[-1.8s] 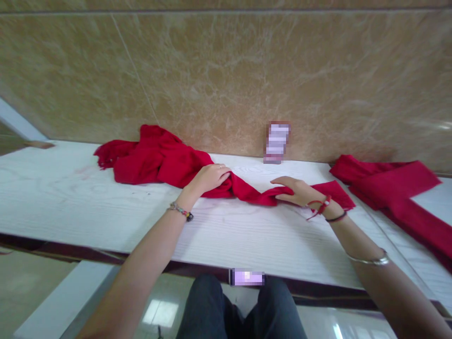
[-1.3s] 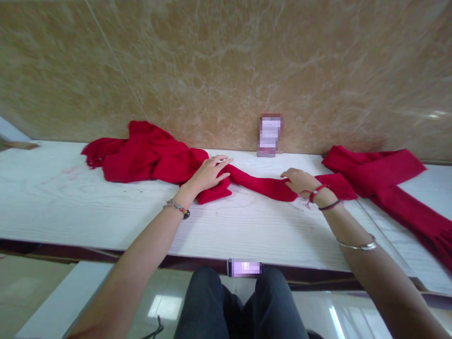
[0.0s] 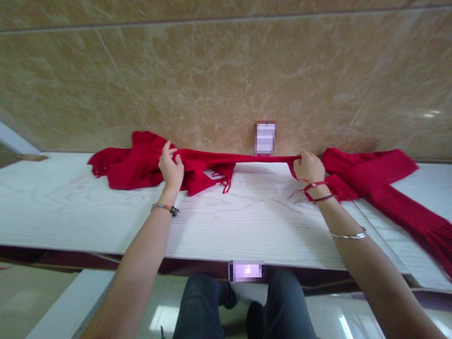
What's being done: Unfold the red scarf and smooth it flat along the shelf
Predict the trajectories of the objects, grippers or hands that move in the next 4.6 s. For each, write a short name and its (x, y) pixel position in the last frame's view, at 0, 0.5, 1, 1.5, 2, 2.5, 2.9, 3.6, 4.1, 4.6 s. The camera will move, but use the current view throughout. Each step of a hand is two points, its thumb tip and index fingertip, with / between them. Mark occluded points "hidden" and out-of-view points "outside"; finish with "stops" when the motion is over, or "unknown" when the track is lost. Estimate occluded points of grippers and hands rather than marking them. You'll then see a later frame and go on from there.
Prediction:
red fringed scarf: (247, 158) (248, 173) (245, 169) (254, 177) (253, 175) (256, 176) (257, 167) (260, 165) (261, 178) (259, 178)
left hand: (180, 158)/(173, 141) (201, 169)/(196, 158) (182, 157)/(177, 145) (216, 185)/(219, 167) (200, 168)/(193, 154) (213, 180)/(203, 159) (209, 164)/(203, 149) (238, 182)/(241, 165) (212, 160)/(219, 149) (236, 181)/(242, 170)
right hand: (299, 160)/(296, 160) (284, 169)/(278, 165) (283, 171)/(283, 173) (277, 175)/(270, 170) (269, 186)/(271, 188) (274, 176)/(271, 175) (278, 179)/(274, 170) (281, 168)/(275, 166) (294, 160)/(284, 159) (265, 190)/(261, 188)

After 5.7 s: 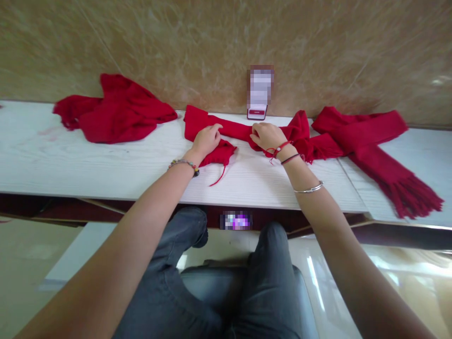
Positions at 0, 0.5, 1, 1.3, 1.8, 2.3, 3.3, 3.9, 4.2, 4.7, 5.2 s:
red fringed scarf: (247, 134) (245, 134) (245, 134) (250, 136) (250, 145) (255, 156) (256, 157) (254, 158) (254, 158) (251, 155) (249, 141)
left hand: (218, 133)/(222, 127) (220, 135)/(226, 132) (221, 135)/(226, 132) (221, 135)/(226, 132) (225, 135)/(224, 120) (238, 138)/(240, 133) (239, 137)/(237, 144) (241, 141)/(247, 143) (246, 138)/(250, 142) (243, 133)/(248, 132) (215, 125)/(223, 117)
right hand: (252, 135)/(253, 135) (250, 143)/(248, 143) (254, 141)/(252, 143) (258, 138)/(256, 141) (259, 124)/(256, 129) (265, 151)/(266, 151) (256, 144)/(262, 146) (254, 149)/(252, 154) (255, 147)/(250, 151) (244, 138)/(248, 143) (268, 121)/(268, 125)

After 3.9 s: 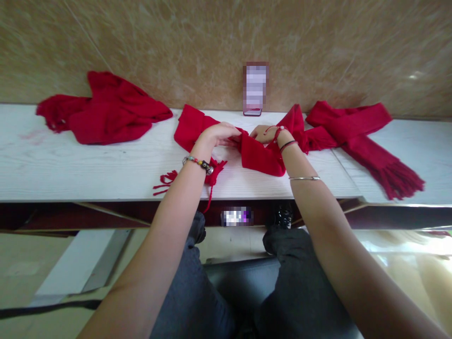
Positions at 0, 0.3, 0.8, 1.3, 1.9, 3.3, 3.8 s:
red fringed scarf: (253, 153) (253, 152) (250, 150) (247, 136) (246, 143) stops
left hand: (240, 137)/(246, 138) (245, 133)/(249, 137) (242, 129)/(247, 127) (213, 121)/(220, 114) (222, 131)/(223, 125) (211, 142)/(209, 121) (196, 155)/(200, 146)
right hand: (252, 144)/(251, 149) (253, 141)/(249, 146) (243, 134)/(247, 138) (265, 116)/(265, 120) (251, 126)/(251, 126) unknown

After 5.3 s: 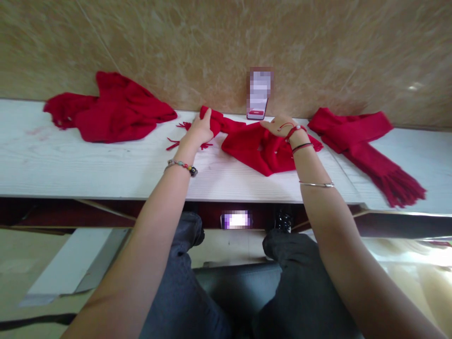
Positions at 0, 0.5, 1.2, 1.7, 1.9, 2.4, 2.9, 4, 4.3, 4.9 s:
red fringed scarf: (253, 145) (251, 145) (248, 147) (248, 147) (249, 148) (253, 142) (253, 138) (251, 122) (248, 144) (253, 144)
left hand: (213, 135)/(213, 108) (237, 122)/(240, 121) (242, 119)/(244, 121) (241, 129)/(245, 117) (241, 126)/(244, 117) (221, 135)/(227, 129) (212, 130)/(216, 126) (185, 121)/(186, 117) (198, 153)/(206, 151) (219, 149)/(217, 149)
right hand: (261, 125)/(267, 132) (252, 121)/(256, 128) (246, 121)/(242, 123) (246, 121)/(242, 124) (248, 120)/(244, 122) (269, 129)/(266, 131) (282, 124)/(280, 126) (314, 115)/(310, 118) (303, 142)/(300, 146) (279, 119)/(285, 130)

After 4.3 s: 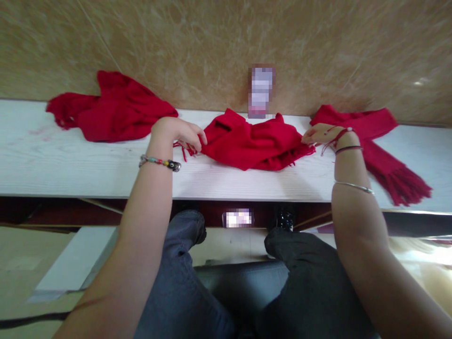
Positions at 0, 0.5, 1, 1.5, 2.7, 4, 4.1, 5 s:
left hand: (200, 152)/(207, 150) (221, 148)/(219, 148) (222, 150)/(219, 151) (227, 143)/(235, 144) (234, 128)/(236, 125) unknown
right hand: (305, 140)/(302, 144) (281, 117)/(287, 128) (284, 111)/(288, 119) (279, 124)/(282, 129) (290, 108)/(290, 111) (286, 141)/(290, 144) (287, 135)/(292, 140) (275, 128)/(274, 128)

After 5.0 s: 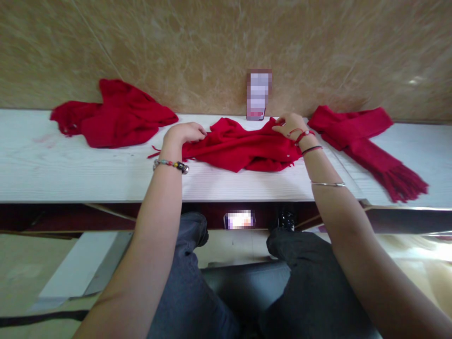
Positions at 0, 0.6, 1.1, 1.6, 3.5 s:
red fringed scarf: (244, 147) (242, 144) (248, 139) (246, 146) (246, 124)
left hand: (200, 142)/(207, 142) (198, 124)/(199, 120) (181, 126)/(184, 123) (205, 141)/(203, 145) unknown
right hand: (273, 129)/(272, 129) (285, 116)/(281, 121) (312, 106)/(304, 113) unknown

